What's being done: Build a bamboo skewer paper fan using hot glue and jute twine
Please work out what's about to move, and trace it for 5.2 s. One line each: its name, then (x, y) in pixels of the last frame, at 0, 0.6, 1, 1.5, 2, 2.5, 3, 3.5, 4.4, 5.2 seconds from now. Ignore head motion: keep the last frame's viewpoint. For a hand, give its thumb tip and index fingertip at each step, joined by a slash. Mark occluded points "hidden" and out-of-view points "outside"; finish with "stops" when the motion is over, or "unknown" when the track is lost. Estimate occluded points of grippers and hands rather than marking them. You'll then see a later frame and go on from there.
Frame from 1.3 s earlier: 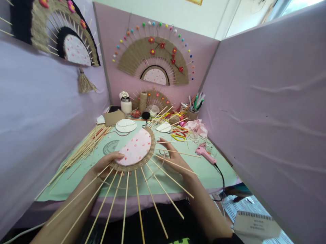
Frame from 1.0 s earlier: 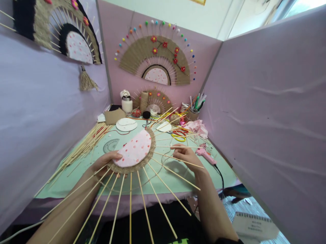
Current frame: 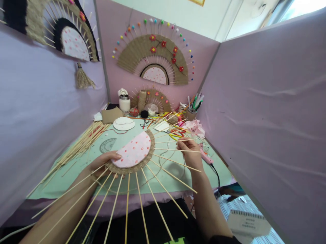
bamboo skewer fan with pink dotted center: (135, 153) (134, 148) (134, 149) (136, 151) (135, 151) (135, 151) (136, 154) (132, 149) stops
loose strand of jute twine: (171, 161) (167, 153) (163, 157) (161, 158) (161, 158) (164, 158) (169, 161) stops
pink hot glue gun: (205, 156) (205, 156) (205, 156) (205, 156) (205, 156) (205, 156) (205, 156) (205, 156) (200, 151) (204, 152)
left hand: (121, 158)/(132, 159) (121, 153)/(133, 152) (122, 155)/(132, 155) (122, 157)/(134, 156) (123, 157)/(136, 155) (122, 157)/(134, 154) (120, 159)/(135, 155) (112, 156)/(128, 154) (109, 149)/(120, 158) (112, 151)/(123, 156)
right hand: (178, 141)/(179, 140) (185, 140)/(185, 138) (169, 147)/(169, 149) (165, 150)/(166, 152) (164, 149)/(166, 150) (171, 146)/(170, 148) (164, 152)/(162, 141) (172, 154)/(170, 152) (199, 153)/(201, 151) (208, 156)/(197, 156)

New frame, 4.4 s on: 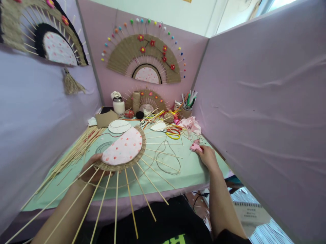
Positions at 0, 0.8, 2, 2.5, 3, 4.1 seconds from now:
pink hot glue gun: (197, 147) (198, 149) (181, 152) (181, 152) (181, 152) (204, 142)
left hand: (104, 154)/(116, 162) (106, 155)/(119, 160) (106, 157)/(121, 160) (108, 157)/(124, 158) (107, 157)/(122, 160) (103, 154)/(122, 153)
right hand: (196, 149)/(198, 147) (202, 152)/(191, 153) (185, 154)/(179, 161) (184, 154)/(179, 161) (184, 155)/(180, 162) (203, 144)/(200, 145)

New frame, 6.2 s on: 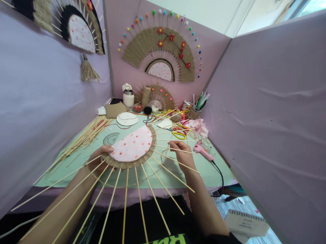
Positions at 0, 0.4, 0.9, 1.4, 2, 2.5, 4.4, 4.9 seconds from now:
bamboo skewer fan with pink dotted center: (135, 148) (134, 143) (136, 136) (136, 134) (149, 146) (144, 142) hidden (151, 148)
pink hot glue gun: (203, 150) (203, 150) (199, 148) (201, 145) (209, 138) (210, 127) (198, 137) (194, 136)
left hand: (113, 151)/(128, 153) (115, 146)/(128, 149) (123, 142)/(129, 140) (127, 142)/(134, 137) (141, 156)/(148, 149) (138, 157)/(145, 147) unknown
right hand: (170, 143)/(169, 144) (181, 139)/(178, 136) (200, 151)/(202, 147) unknown

